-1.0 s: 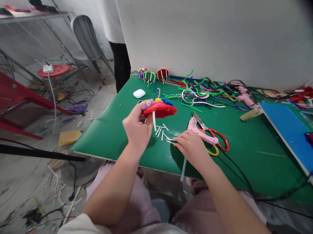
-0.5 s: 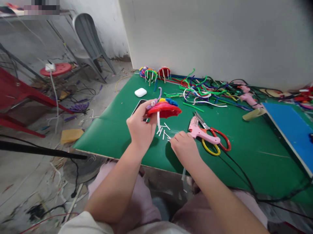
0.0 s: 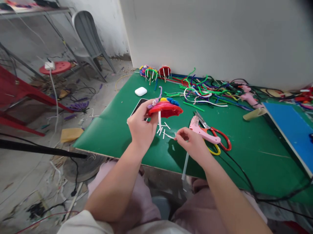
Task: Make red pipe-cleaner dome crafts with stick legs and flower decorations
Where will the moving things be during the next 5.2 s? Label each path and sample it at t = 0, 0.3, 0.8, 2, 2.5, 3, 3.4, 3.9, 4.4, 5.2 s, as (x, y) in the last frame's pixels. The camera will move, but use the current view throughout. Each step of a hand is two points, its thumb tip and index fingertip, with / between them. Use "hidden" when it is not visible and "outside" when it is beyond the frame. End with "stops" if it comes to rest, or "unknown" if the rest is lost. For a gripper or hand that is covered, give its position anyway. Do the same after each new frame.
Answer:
red pipe-cleaner dome with flowers: (165, 108) (165, 108) (166, 108) (182, 122) stops
short white stick: (175, 135) (178, 131) (177, 133) (195, 136) stops
left hand: (159, 110)/(156, 101) (160, 110)/(158, 101) (160, 111)/(158, 101) (173, 123)/(175, 112) (175, 124)/(176, 112) stops
right hand: (177, 136)/(176, 138) (179, 134)/(177, 129) (179, 134)/(175, 129) (192, 138)/(192, 139) (193, 138)/(195, 138) (194, 137)/(195, 138) (194, 137)/(195, 137) (195, 137)/(195, 137) (194, 138)/(192, 136) (195, 136)/(195, 137)

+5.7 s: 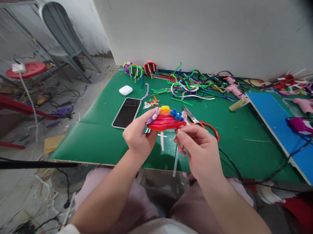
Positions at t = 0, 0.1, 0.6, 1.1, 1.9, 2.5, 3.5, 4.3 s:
red pipe-cleaner dome with flowers: (166, 120) (166, 120) (167, 120) (167, 120) (164, 118) (165, 118) (156, 117) (164, 120)
short white stick: (178, 133) (178, 133) (178, 133) (179, 132) (175, 136) (175, 136) (171, 137) (177, 140)
left hand: (159, 122)/(157, 110) (159, 122)/(157, 110) (160, 122)/(158, 110) (160, 123)/(158, 111) (159, 122)/(155, 108) (159, 121)/(155, 108) (144, 117)/(144, 106) (153, 120)/(156, 106)
right hand: (177, 132)/(177, 133) (176, 132)/(177, 134) (177, 132)/(177, 133) (178, 133)/(179, 133) (175, 136)/(174, 141) (175, 136)/(174, 140) (179, 133)/(167, 138) (176, 140)/(177, 140)

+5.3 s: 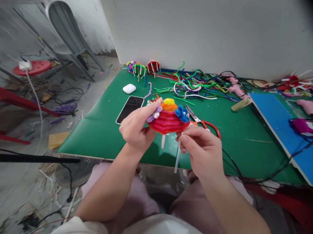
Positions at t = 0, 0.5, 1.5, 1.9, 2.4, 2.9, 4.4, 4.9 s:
left hand: (159, 118)/(162, 103) (160, 118)/(162, 104) (159, 117)/(160, 104) (153, 116)/(156, 103) (154, 117)/(156, 104) (156, 118)/(161, 105) (159, 118)/(163, 106) (159, 120)/(165, 109)
right hand: (179, 137)/(181, 137) (180, 136)/(183, 137) (183, 136)/(178, 140) (186, 130)/(179, 135) (184, 131)/(175, 141) (182, 135)/(179, 139) (179, 137)/(181, 142) (182, 137)/(183, 141)

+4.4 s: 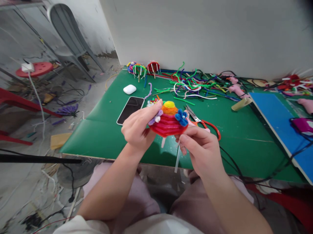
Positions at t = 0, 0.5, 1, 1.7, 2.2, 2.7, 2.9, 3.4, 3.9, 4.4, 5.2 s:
red pipe-cleaner dome with flowers: (169, 120) (170, 120) (169, 120) (170, 120) (169, 119) (171, 120) (167, 117) (165, 116) (161, 114) (163, 114) (183, 113)
short white stick: (179, 139) (182, 139) (181, 138) (181, 139) (181, 138) (182, 140) (180, 137) (178, 136) (174, 135) (172, 137) (179, 123)
left hand: (159, 118)/(162, 106) (159, 120)/(164, 109) (161, 120)/(162, 106) (161, 120)/(164, 109) (159, 120)/(161, 107) (161, 120)/(164, 109) (157, 117)/(159, 106) (154, 116)/(156, 105) (149, 113)/(151, 101) (153, 113)/(152, 101) (183, 125)/(169, 102)
right hand: (179, 137)/(180, 141) (182, 137)/(182, 141) (180, 139)/(180, 139) (182, 137)/(183, 140) (181, 138)/(180, 139) (182, 137)/(183, 138) (180, 136)/(179, 137) (175, 141)/(177, 141) (171, 145)/(172, 144) (181, 126)/(183, 121) (194, 117)/(195, 117)

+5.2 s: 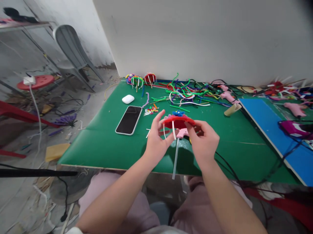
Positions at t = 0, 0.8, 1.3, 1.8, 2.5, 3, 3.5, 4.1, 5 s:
red pipe-cleaner dome with flowers: (177, 121) (183, 124) (177, 127) (156, 117) (150, 114) (158, 121) (161, 124) stops
short white stick: (174, 130) (174, 134) (169, 137) (145, 126) (142, 124) (152, 132) (153, 135) (154, 136) (154, 137)
pink hot glue gun: (182, 133) (182, 133) (182, 133) (184, 131) (207, 131) (175, 158) stops
left hand: (178, 132)/(165, 111) (171, 130)/(171, 123) (168, 131)/(168, 132) (147, 120)/(147, 121) (139, 119)/(140, 120) (145, 125)/(145, 127) (146, 128)/(148, 129) stops
right hand: (188, 124)/(188, 123) (195, 121)/(192, 121) (187, 124)/(185, 123) (187, 136)/(189, 125) (199, 142)/(193, 131) (174, 158)/(173, 149) (177, 154)/(175, 151) (177, 152)/(176, 152) (179, 151)/(177, 152)

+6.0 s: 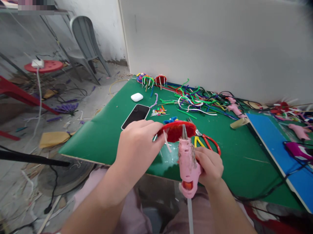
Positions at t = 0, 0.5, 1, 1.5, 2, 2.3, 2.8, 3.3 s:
red pipe-cleaner dome with flowers: (179, 129) (176, 129) (177, 128) (172, 126) (171, 140) (165, 132) (172, 133) (166, 132)
short white stick: (167, 141) (165, 139) (166, 139) (162, 135) (162, 145) (159, 135) (164, 138) (161, 135)
pink hot glue gun: (188, 164) (189, 165) (188, 166) (185, 165) (216, 144) (229, 138) (211, 141) (269, 131)
left hand: (161, 131)/(161, 134) (160, 130)/(159, 133) (161, 130)/(160, 132) (159, 127)/(157, 130) (161, 135)/(160, 139) (157, 130)/(153, 136) (162, 131)/(159, 134) (158, 130)/(154, 134)
right hand: (190, 158)/(189, 158) (187, 159)/(187, 155) (184, 161)/(184, 154) (182, 163)/(183, 156) (198, 150)/(203, 146) (237, 151)/(211, 149) (216, 155)/(196, 154) (269, 137)/(242, 134)

